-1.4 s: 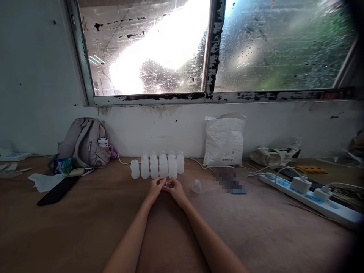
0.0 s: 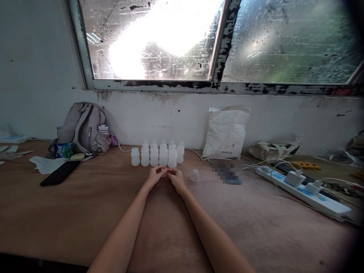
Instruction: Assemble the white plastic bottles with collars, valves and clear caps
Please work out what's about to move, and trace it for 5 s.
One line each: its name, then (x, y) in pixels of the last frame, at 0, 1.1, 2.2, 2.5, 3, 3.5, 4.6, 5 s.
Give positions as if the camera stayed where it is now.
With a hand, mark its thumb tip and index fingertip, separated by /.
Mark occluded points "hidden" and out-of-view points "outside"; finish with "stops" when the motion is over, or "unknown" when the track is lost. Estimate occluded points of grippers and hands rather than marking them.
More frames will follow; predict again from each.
white screw collar: (166, 173) (150, 174) (129, 174) stops
white plastic bottle: (145, 157) (145, 157) (145, 157) (146, 157) (151, 158) (163, 177) (150, 177) (149, 175)
clear dome cap: (145, 146) (145, 146) (145, 146) (145, 145) (140, 146) (149, 173) (141, 165) (137, 164)
white screw collar: (145, 149) (145, 149) (145, 149) (145, 149) (144, 149) (152, 173) hidden hidden
left hand: (166, 169)/(167, 168) (151, 172)/(151, 167) (141, 156)/(138, 149) (147, 148)/(147, 141) (144, 143)/(141, 142) (152, 167)/(149, 166) (147, 161)/(144, 157) (142, 159)/(139, 157)
right hand: (166, 172)/(165, 171) (166, 178)/(163, 169) (166, 179)/(160, 177) (167, 179)/(161, 176) (172, 166)/(167, 166) (169, 166)/(163, 172) (149, 188)/(153, 179) (151, 182)/(153, 170)

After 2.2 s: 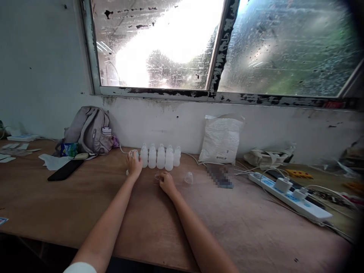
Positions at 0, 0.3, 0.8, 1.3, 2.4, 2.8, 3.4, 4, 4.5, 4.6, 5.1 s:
white plastic bottle: (144, 159) (144, 159) (149, 160) (159, 177) (147, 177) (146, 174) (146, 176) (144, 178) (143, 176) (143, 176) (147, 177)
clear dome cap: (144, 148) (144, 147) (139, 148) (146, 173) (139, 165) (136, 164) (137, 165) (136, 167) stops
white screw collar: (144, 152) (143, 151) (143, 151) (149, 174) hidden hidden hidden hidden hidden hidden hidden
left hand: (140, 157)/(138, 150) (146, 150)/(146, 144) (143, 146)/(140, 144) (149, 167)/(146, 167) (145, 161)/(142, 158) (141, 159)/(138, 158) (139, 160)/(139, 159) (138, 161)/(140, 160) (134, 163)/(134, 161) (133, 163)/(133, 163) (136, 163)/(137, 162)
right hand: (162, 180)/(156, 177) (162, 180)/(157, 177) (167, 168)/(163, 167) (164, 167)/(159, 172) (145, 187)/(149, 179) (147, 181)/(150, 171) (147, 182)/(148, 171) (140, 187)/(144, 175) (146, 182)/(146, 170) (148, 182)/(146, 169) (148, 185)/(148, 174)

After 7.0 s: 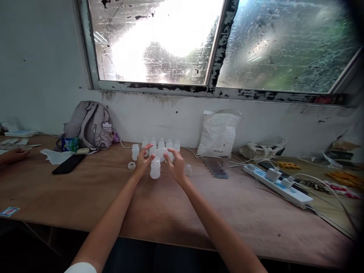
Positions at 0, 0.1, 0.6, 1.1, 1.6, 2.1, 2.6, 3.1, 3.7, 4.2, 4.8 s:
white plastic bottle: (155, 170) (155, 170) (156, 169) (154, 165) (167, 176) (168, 187) (154, 181) (152, 181) (151, 181) (148, 161) (144, 159)
clear dome cap: (166, 152) (178, 150) (194, 168) stops
white screw collar: (156, 161) (156, 161) (156, 160) (156, 157) (173, 173) (173, 180) (165, 170) (164, 171) (168, 169) (170, 175) (170, 175)
clear nipple valve: (156, 158) (156, 158) (156, 157) (157, 154) (160, 158) (164, 162) (168, 167) (168, 168) (171, 167) (171, 176) (170, 176)
left hand: (155, 154)/(153, 146) (156, 156)/(152, 147) (160, 172)/(157, 162) (159, 168)/(156, 162) (169, 180)/(169, 172) (174, 191)/(175, 187) (156, 178)/(163, 181) (154, 180)/(160, 183) (154, 181)/(160, 183) (151, 162)/(151, 158) (149, 164)/(141, 158)
right hand: (167, 153)/(167, 149) (179, 153)/(179, 148) (196, 168)/(195, 165) (193, 166)/(194, 161) (168, 171)/(171, 172) (171, 170)/(177, 177) (167, 171)/(168, 165) (165, 172)/(167, 165) (168, 170)/(168, 166) (169, 179)/(171, 172) (169, 179)/(171, 172)

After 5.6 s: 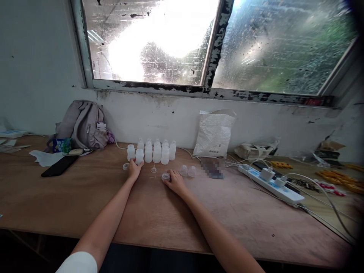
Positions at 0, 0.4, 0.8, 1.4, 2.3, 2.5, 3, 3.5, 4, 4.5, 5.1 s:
white screw collar: (166, 177) (165, 177) (165, 177) (166, 172) (153, 169) (142, 167) (132, 167) (131, 166) hidden hidden (131, 166)
clear nipple valve: (166, 177) (166, 177) (165, 178) (167, 172) (170, 171) (165, 169) (162, 169) stops
white plastic bottle: (148, 155) (148, 155) (148, 155) (148, 155) (148, 155) (148, 155) (148, 155) (148, 155) (148, 155) (149, 155) (157, 177)
clear dome cap: (148, 143) (148, 143) (148, 143) (148, 143) (148, 143) (148, 143) (148, 143) (148, 143) (148, 143) (148, 144) (149, 163)
white collar with clear nipple: (148, 147) (148, 147) (148, 147) (148, 147) (148, 147) (148, 147) (148, 147) (148, 147) (148, 147) (149, 147) (151, 167)
left hand: (142, 162)/(136, 160) (143, 159)/(137, 157) (142, 157)/(135, 156) (165, 174)/(165, 167) (157, 173)/(155, 166) (146, 169)/(144, 163) (136, 168)/(130, 163) (134, 168)/(127, 160) (140, 159)/(140, 152) (152, 146)/(150, 142) (152, 155)/(153, 156)
right hand: (165, 181)/(166, 173) (165, 180)/(167, 172) (164, 180)/(165, 173) (171, 173)/(168, 172) (172, 174)/(168, 168) (169, 172)/(164, 166) (164, 170)/(162, 167) (161, 172)/(161, 169) (161, 172)/(161, 168) (163, 168)/(163, 167) (159, 167)/(151, 180)

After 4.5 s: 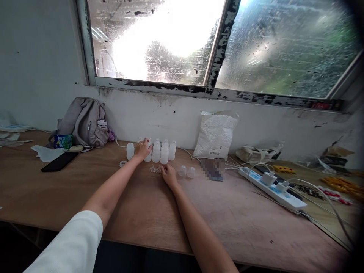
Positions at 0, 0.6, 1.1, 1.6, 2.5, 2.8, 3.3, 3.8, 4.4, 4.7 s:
white plastic bottle: (148, 154) (155, 177) (150, 176) (145, 167) (147, 166) (147, 170) (153, 168) (151, 170) (150, 173) (154, 187)
clear dome cap: (148, 143) (147, 162) (143, 163) (134, 160) (137, 161) (133, 161) (133, 159) (139, 159) (171, 152) (172, 168)
white collar with clear nipple: (148, 146) (150, 166) (145, 167) (138, 163) (141, 163) (141, 165) (154, 161) (152, 162) (152, 171) (153, 200)
left hand: (151, 145)/(150, 141) (150, 154)/(152, 156) (147, 157)/(145, 159) (138, 154)/(137, 157) (141, 154)/(141, 157) (131, 153)/(132, 157) (133, 154)/(134, 155) (137, 152)/(139, 154) (143, 156)/(143, 156) (158, 172)/(158, 172)
right hand: (162, 167)/(161, 167) (157, 166)/(149, 179) (145, 180)/(146, 178) (144, 172)/(146, 169) (149, 173)/(151, 166) (145, 175)/(150, 170) (148, 174)/(154, 166) (151, 166)/(155, 156) (170, 159)/(174, 154) (173, 166)/(175, 164)

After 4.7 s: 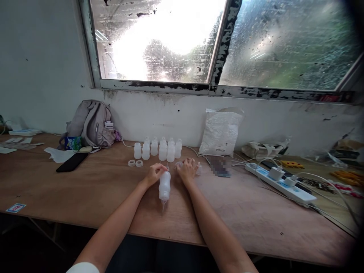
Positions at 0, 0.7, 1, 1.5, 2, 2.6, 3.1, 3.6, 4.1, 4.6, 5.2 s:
white plastic bottle: (164, 184) (165, 180) (158, 165) (163, 166) (167, 173) (167, 174) (167, 175) (159, 165) (159, 164) (159, 166) (155, 166)
white collar with clear nipple: (164, 196) (162, 191) (167, 171) (173, 165) (172, 165) (172, 166) (173, 165) (168, 164) (171, 164) (170, 165) (167, 165)
left hand: (167, 170)/(167, 170) (168, 172)/(166, 170) (157, 161)/(150, 159) (162, 166)/(155, 162) (169, 180)/(166, 172) (170, 182)/(169, 179) (169, 175)/(173, 177) (154, 171)/(158, 161) (160, 167)/(156, 160) (161, 166)/(156, 160) (157, 163)/(155, 162)
right hand: (181, 164)/(183, 162) (181, 165)/(184, 163) (175, 159)/(173, 161) (174, 158)/(174, 165) (170, 156)/(169, 159) (169, 162)/(169, 160) (171, 158)/(167, 157) (171, 159)/(172, 165) (173, 159)/(175, 165) (171, 158)/(172, 164) (167, 165)/(166, 163)

